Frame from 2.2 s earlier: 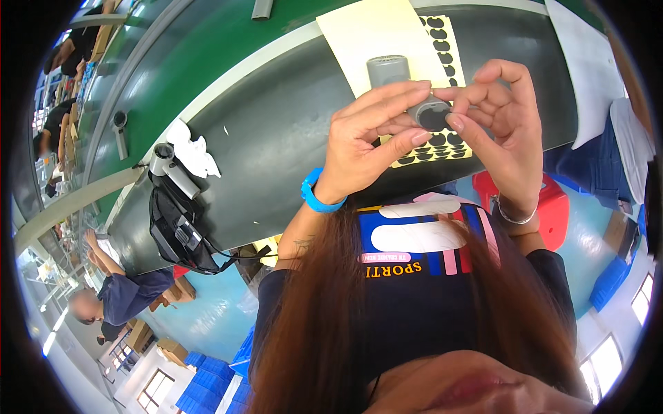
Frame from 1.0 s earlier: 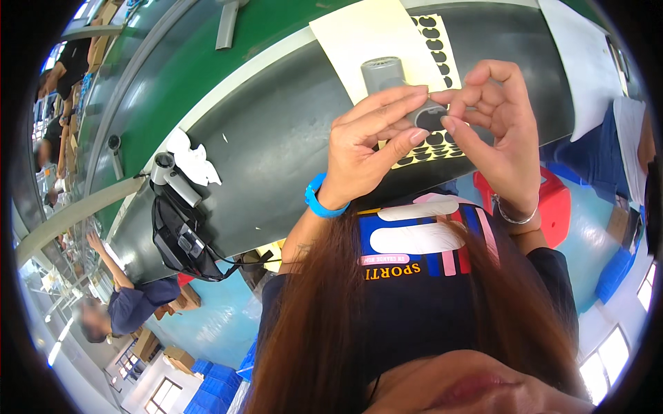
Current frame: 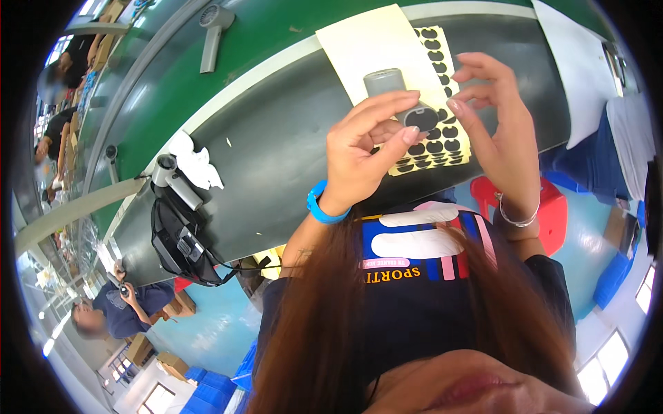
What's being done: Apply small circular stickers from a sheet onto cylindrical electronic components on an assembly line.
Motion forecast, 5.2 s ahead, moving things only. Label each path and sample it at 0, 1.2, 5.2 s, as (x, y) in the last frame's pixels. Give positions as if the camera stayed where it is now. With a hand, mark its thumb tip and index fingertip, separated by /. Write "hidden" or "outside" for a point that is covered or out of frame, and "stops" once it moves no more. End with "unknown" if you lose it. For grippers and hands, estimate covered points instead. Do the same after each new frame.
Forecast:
gray hair dryer housing: (398, 97) outside outside
left hand: (411, 132)/(413, 98) (295, 144)/(298, 134) unknown
right hand: (452, 112)/(455, 63) outside outside

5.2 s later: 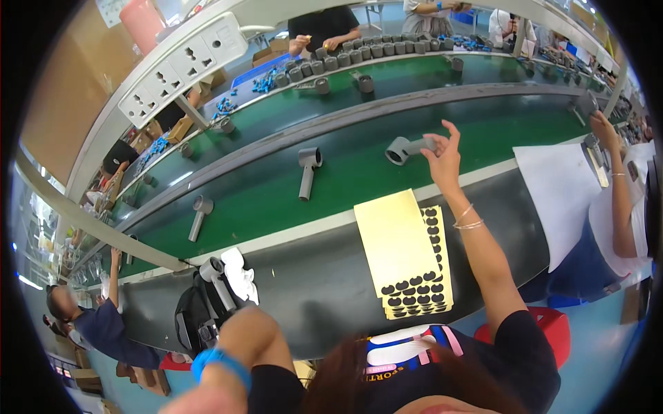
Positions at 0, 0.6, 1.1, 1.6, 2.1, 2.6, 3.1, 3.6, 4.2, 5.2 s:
gray hair dryer housing: (408, 149) (376, 243) (379, 243) (380, 239) stops
round black sticker: hidden (401, 223) (397, 266) stops
right hand: (422, 151)/(443, 125) (413, 253)/(413, 229) (409, 265)/(421, 239) stops

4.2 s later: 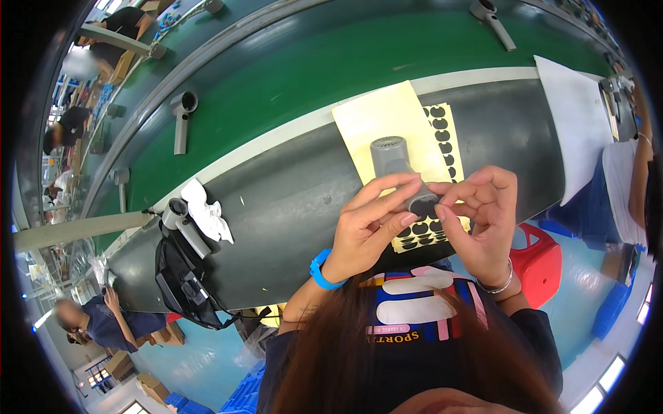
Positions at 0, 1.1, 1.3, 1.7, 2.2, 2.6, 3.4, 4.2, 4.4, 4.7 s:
gray hair dryer housing: (398, 170) (402, 170) (401, 171) (404, 172) (383, 184) (358, 178) (243, 114) stops
stack of yellow sticker sheets: (402, 161) (402, 161) (402, 161) (402, 161) (402, 161) (402, 161) (414, 177) (368, 167) (362, 166) (362, 166)
round black sticker: (422, 207) (426, 209) (425, 210) (426, 211) (396, 208) (381, 184) hidden hidden hidden hidden
left hand: (409, 218)/(416, 184) (412, 217)/(421, 190) (412, 216)/(420, 189) (414, 217)/(421, 190) (386, 211)/(393, 186) (349, 194)/(354, 158) (396, 203)/(374, 159) (364, 186)/(344, 152) (360, 187)/(349, 158) (358, 184)/(353, 157)
right hand: (441, 211)/(469, 177) (442, 211)/(465, 179) (444, 212)/(467, 179) (445, 213)/(468, 179) (406, 211)/(392, 171) (401, 178)/(371, 153) (452, 161)/(466, 141) (397, 154)/(395, 146) (413, 182)/(412, 174) (416, 186)/(417, 181)

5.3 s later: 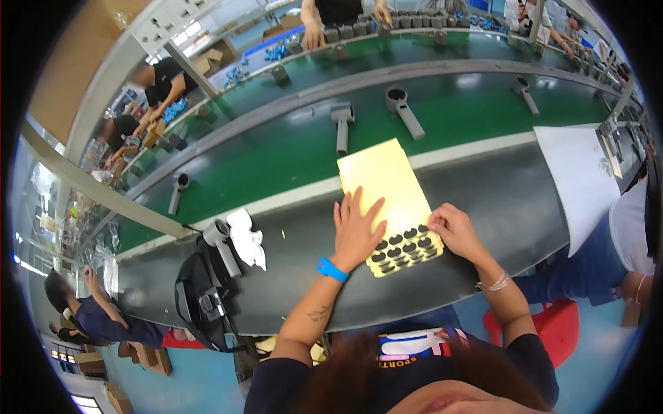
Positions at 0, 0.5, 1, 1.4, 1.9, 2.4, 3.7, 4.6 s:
gray hair dryer housing: (404, 111) (386, 117) (403, 212) (394, 236) (404, 240) (409, 237) stops
round black sticker: (424, 229) (425, 236) (426, 249) (429, 271) (457, 247) (454, 234) stops
left hand: (385, 225)/(381, 202) (382, 230)/(378, 208) (383, 231)/(370, 202) (408, 245)/(406, 218) (421, 301)/(417, 251) (428, 302)/(423, 249) (432, 301)/(422, 253) (434, 296)/(423, 253)
right hand: (431, 227)/(434, 225) (395, 138)/(408, 111) (413, 207)/(424, 168) (432, 244)/(438, 220) (440, 266)/(454, 236) stops

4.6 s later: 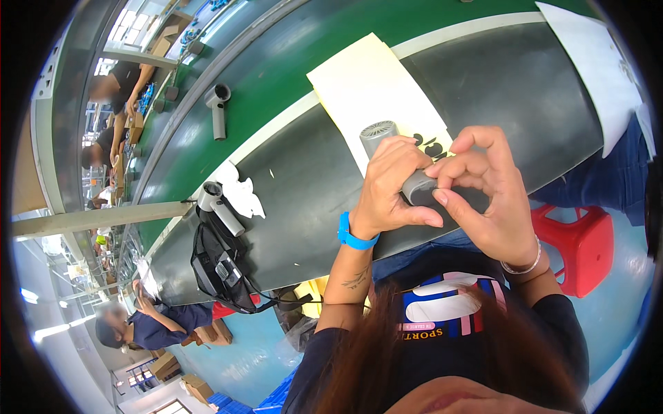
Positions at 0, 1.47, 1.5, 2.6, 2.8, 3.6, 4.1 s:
gray hair dryer housing: (395, 155) (360, 192) (349, 201) (264, 44) (309, 17) (254, 38) (254, 38)
gray hair dryer housing: outside outside outside outside outside outside (357, 19)
round black sticker: (424, 196) (411, 197) (407, 197) (312, 51) hidden hidden hidden
round black sticker: hidden hidden hidden (417, 151) (417, 151) (417, 151) (477, 145)
left hand: (446, 234)/(425, 172) (437, 224)/(414, 179) (436, 221)/(412, 182) (362, 138)/(327, 96) (397, 173)/(375, 122) (402, 165)/(385, 117) (355, 34)/(368, 24)
right hand: (442, 193)/(454, 145) (446, 194)/(456, 133) (448, 193)/(459, 134) (329, 47)/(306, 37) (358, 30)/(335, 21) (430, 137)/(431, 133) (488, 149)/(489, 145)

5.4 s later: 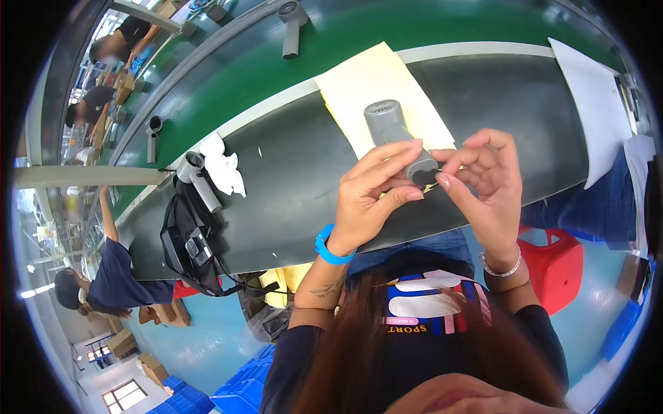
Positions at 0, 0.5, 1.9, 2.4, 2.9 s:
gray hair dryer housing: (396, 136) (396, 136) (391, 136) (388, 132) (320, 45)
left hand: (418, 192)/(417, 148) (419, 184)/(422, 148) (424, 180)/(427, 143) (414, 181)/(414, 147) (334, 64)/(326, 53)
right hand: (444, 177)/(467, 141) (446, 171)/(471, 138) (449, 167)/(468, 123) (441, 161)/(464, 115) (448, 121)/(459, 103)

